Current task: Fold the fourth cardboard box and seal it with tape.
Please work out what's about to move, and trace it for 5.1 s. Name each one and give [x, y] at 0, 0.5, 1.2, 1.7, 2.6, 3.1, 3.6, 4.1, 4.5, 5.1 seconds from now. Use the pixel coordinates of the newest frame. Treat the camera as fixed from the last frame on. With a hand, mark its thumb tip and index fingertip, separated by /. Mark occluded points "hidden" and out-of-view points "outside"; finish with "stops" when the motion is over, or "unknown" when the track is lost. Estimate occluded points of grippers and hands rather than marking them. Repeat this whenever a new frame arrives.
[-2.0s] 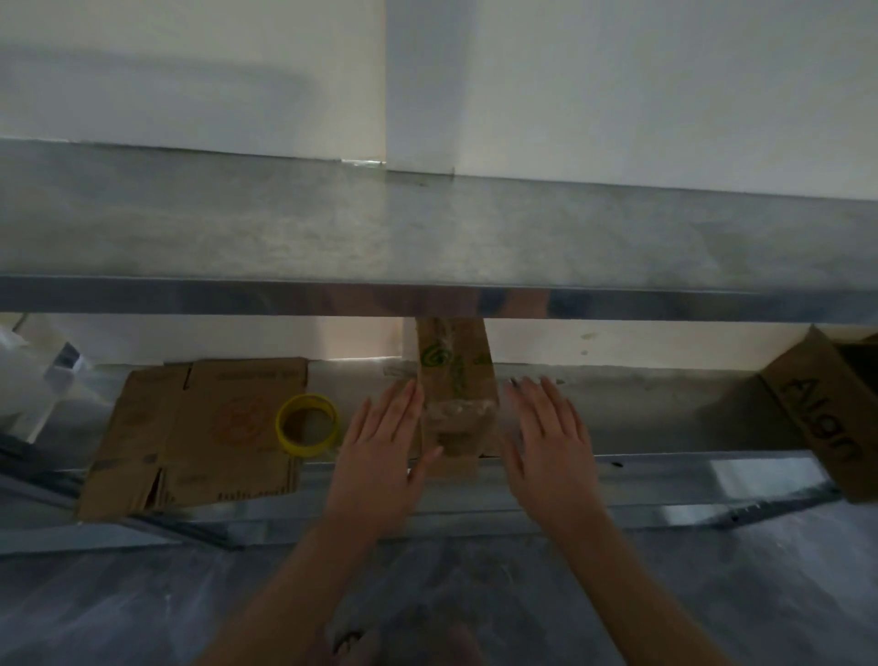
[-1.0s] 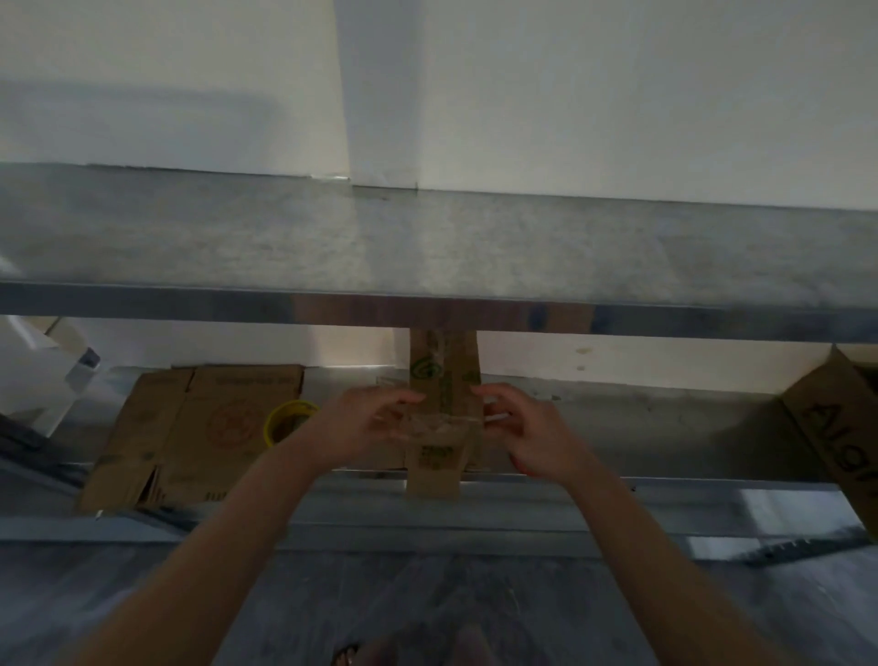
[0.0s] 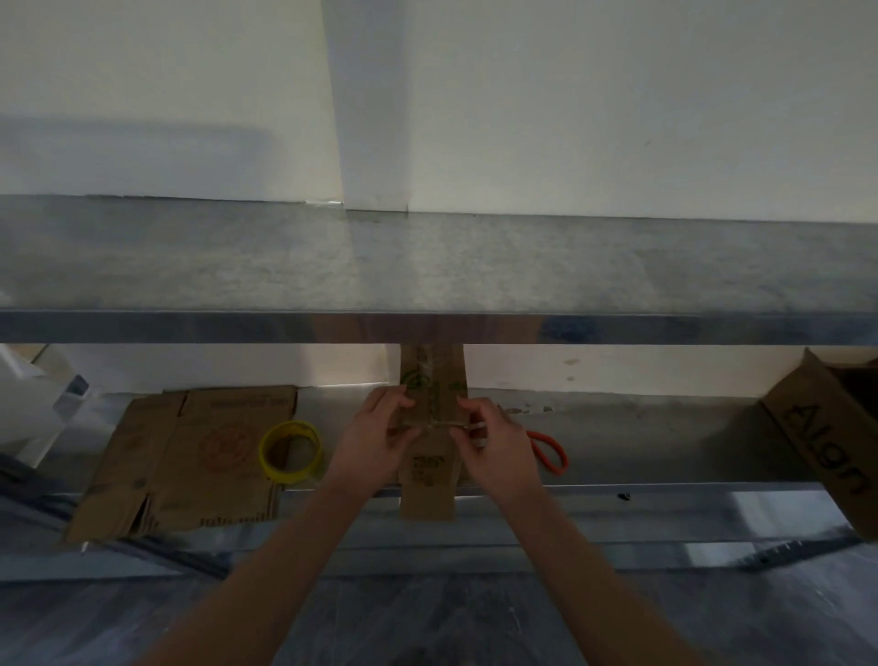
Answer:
narrow cardboard box with green print: [432, 423] [439, 428] [433, 432] [414, 421] [430, 416] stops
yellow tape roll: [291, 452] [291, 452] [291, 452] [291, 452] [291, 452] [291, 452] [279, 470] [354, 456] [347, 437] [353, 430]
left hand: [417, 427]/[411, 401] [427, 432]/[399, 379] [402, 465]/[378, 387] [410, 450]/[380, 397] [291, 461]/[300, 426] [276, 498]/[279, 482] [274, 488]/[292, 460] [369, 444]/[377, 414] [368, 444]/[367, 415] [379, 434]/[365, 412]
right hand: [452, 428]/[458, 402] [456, 449]/[509, 434] [451, 419]/[482, 398] [415, 454]/[441, 412] [354, 491]/[362, 442] [334, 487]/[344, 475] [328, 481]/[336, 481] [435, 428]/[447, 429] [450, 413]/[460, 420] [480, 411]/[491, 414]

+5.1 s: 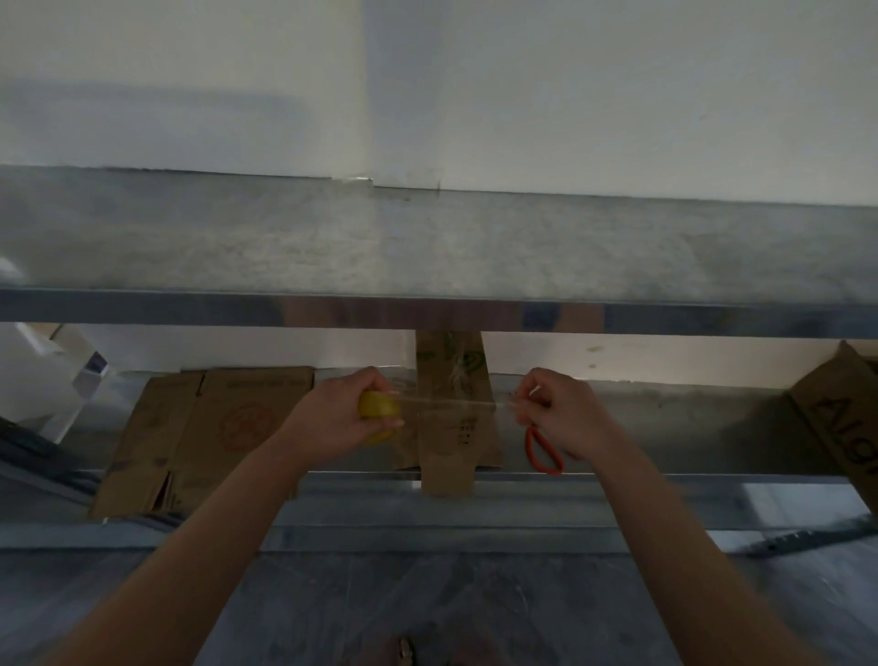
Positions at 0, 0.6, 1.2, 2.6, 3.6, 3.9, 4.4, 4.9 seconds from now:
yellow tape roll: [377, 416] [393, 426] [400, 443] [361, 441] [373, 438] [359, 435] [335, 436] [337, 437]
red-handled scissors: [540, 446] [540, 446] [540, 446] [540, 446] [539, 447] [533, 521] [391, 533] [392, 504]
left hand: [404, 420]/[389, 398] [422, 426]/[419, 371] [428, 441]/[413, 371] [381, 415]/[386, 415] [394, 418]/[394, 410] [379, 414]/[385, 412] [367, 409]/[374, 407] [373, 411]/[375, 411]
right hand: [507, 399]/[518, 402] [495, 409]/[497, 404] [491, 420]/[496, 414] [466, 413]/[472, 383] [540, 459]/[550, 443] [531, 556]/[550, 526] [373, 518]/[388, 533] [385, 496]/[388, 511]

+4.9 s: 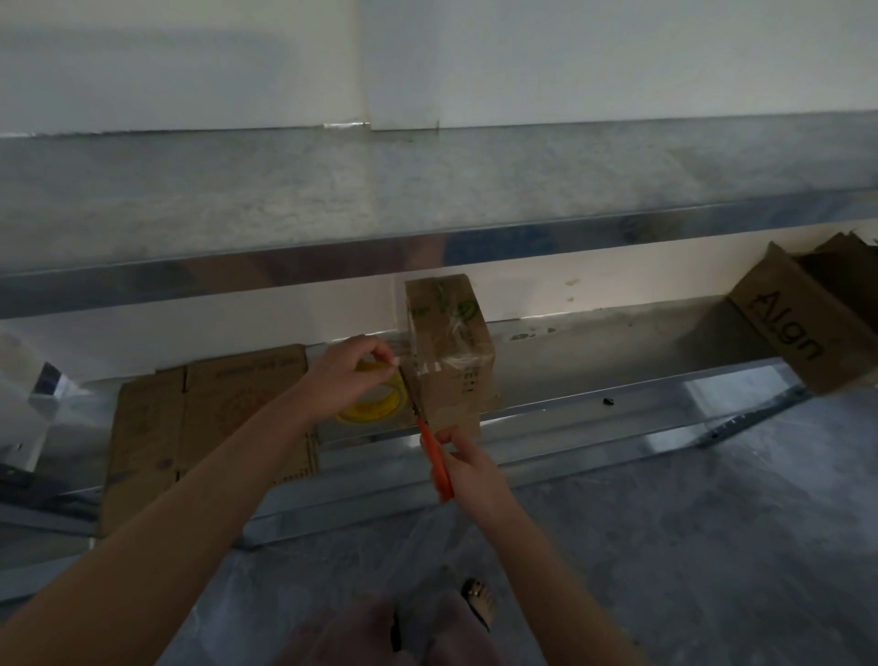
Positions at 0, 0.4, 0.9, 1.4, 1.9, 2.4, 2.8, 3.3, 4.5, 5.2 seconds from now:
yellow tape roll: [370, 393] [373, 383] [375, 393] [385, 396] [380, 396] [374, 395] [347, 384] [327, 394] [320, 434] [329, 432]
red-handled scissors: [431, 446] [436, 438] [499, 446] [530, 380] [532, 372] [537, 384] stops
left hand: [396, 363]/[398, 363] [394, 357]/[394, 357] [395, 369]/[398, 366] [392, 372]/[396, 369] [393, 369]/[396, 368] [396, 366]/[400, 365] [364, 366]/[367, 369] [346, 398]/[346, 390] [347, 443]/[345, 428] [346, 457]/[334, 410]
right hand: [423, 439]/[429, 453] [434, 428]/[443, 442] [496, 449]/[513, 431] [535, 390]/[551, 376] [531, 375]/[538, 363] [414, 364]/[433, 342] [433, 361]/[445, 345] [376, 401]/[385, 364] [341, 439]/[348, 423] [354, 435]/[358, 431]

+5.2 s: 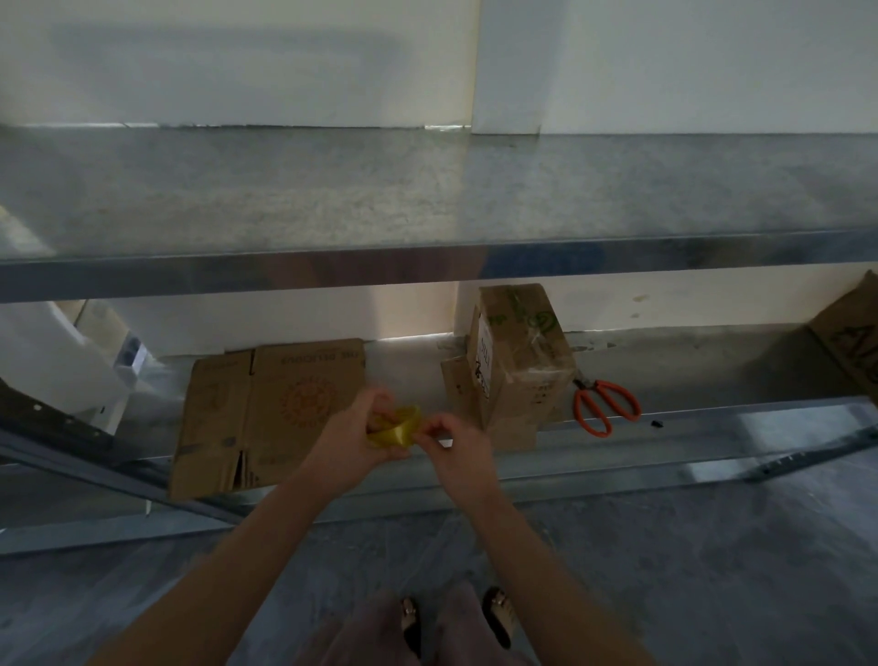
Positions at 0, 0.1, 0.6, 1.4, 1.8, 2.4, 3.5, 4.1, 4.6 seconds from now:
yellow tape roll: [394, 428] [394, 425] [395, 396] stops
left hand: [407, 455]/[399, 408] [409, 453]/[409, 417] [401, 429]/[409, 396] [391, 431]/[395, 396] [403, 436]/[401, 398] [537, 391]/[498, 342] [499, 392]/[511, 339] [526, 369]/[514, 346] [531, 359]/[491, 322]
right hand: [416, 434]/[419, 430] [414, 438]/[417, 438] [417, 421]/[419, 424] [428, 440]/[428, 445] [431, 447]/[446, 455] [585, 389]/[587, 351] [571, 385]/[561, 344] [558, 370]/[555, 335] [569, 364]/[565, 353]

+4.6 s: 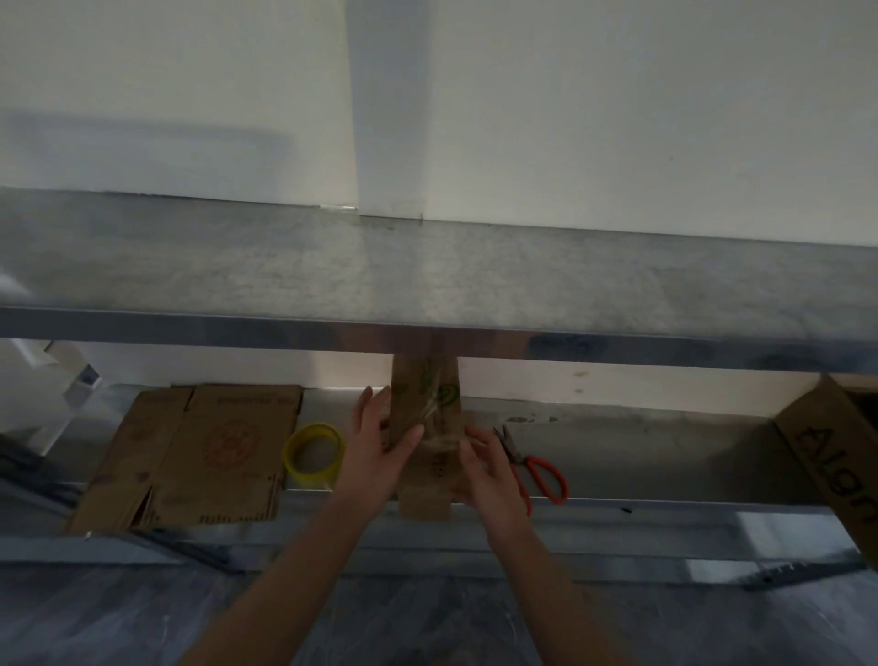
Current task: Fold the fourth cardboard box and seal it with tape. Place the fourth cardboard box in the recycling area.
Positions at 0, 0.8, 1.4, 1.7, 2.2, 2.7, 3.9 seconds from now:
narrow cardboard box with green print: [427, 433] [423, 429] [434, 428] [451, 418] [440, 430] [502, 447] [831, 443]
left hand: [421, 429]/[391, 387] [417, 435]/[392, 403] [383, 490]/[375, 449] [410, 494]/[405, 445] [400, 494]/[386, 458] [394, 534]/[388, 489] [838, 508]/[796, 466]
right hand: [455, 439]/[456, 426] [432, 458]/[451, 465] [405, 470]/[481, 436] [433, 483]/[465, 444] [427, 503]/[460, 452] [489, 533]/[517, 492] [834, 514]/[847, 487]

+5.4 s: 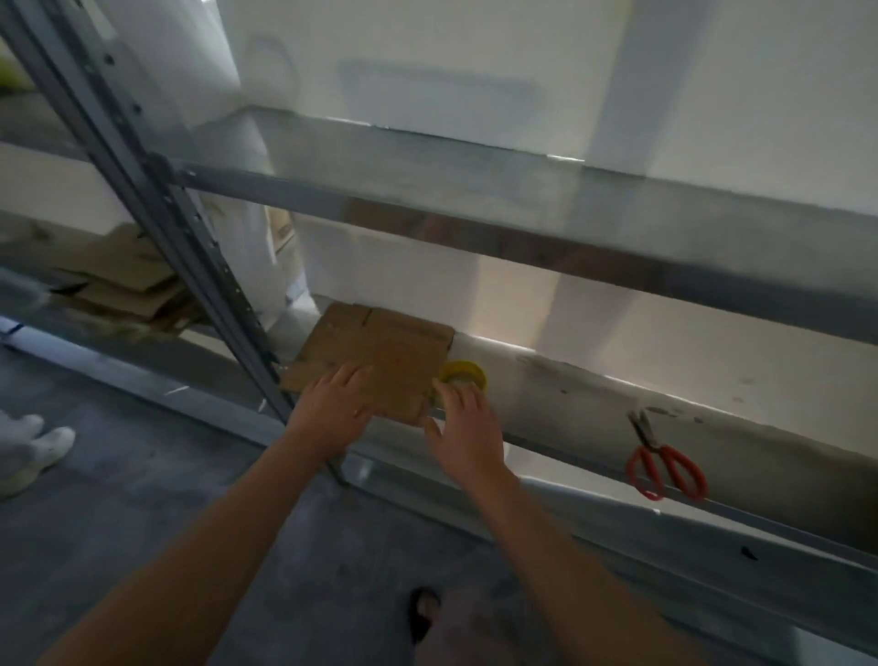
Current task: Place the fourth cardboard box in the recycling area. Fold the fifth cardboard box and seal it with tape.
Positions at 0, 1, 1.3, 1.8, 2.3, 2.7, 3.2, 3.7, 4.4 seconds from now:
cardboard box with round red logo: [373, 358] [336, 358] [351, 362] [570, 398] [610, 402] [622, 397] [613, 390] [602, 391] [629, 411]
left hand: [371, 400]/[368, 365] [290, 362]/[290, 326] [294, 358]/[294, 307] [504, 401]/[486, 349] [561, 400]/[524, 354] [576, 394]/[535, 338] [579, 397]/[582, 353] [572, 390]/[553, 312] [603, 402]/[592, 361]
right hand: [426, 415]/[438, 379] [366, 385]/[407, 364] [390, 411]/[432, 375] [620, 452]/[676, 417] [658, 440]/[710, 401] [654, 440]/[702, 399] [645, 422]/[671, 391] [644, 408]/[696, 363] [664, 415]/[688, 386]

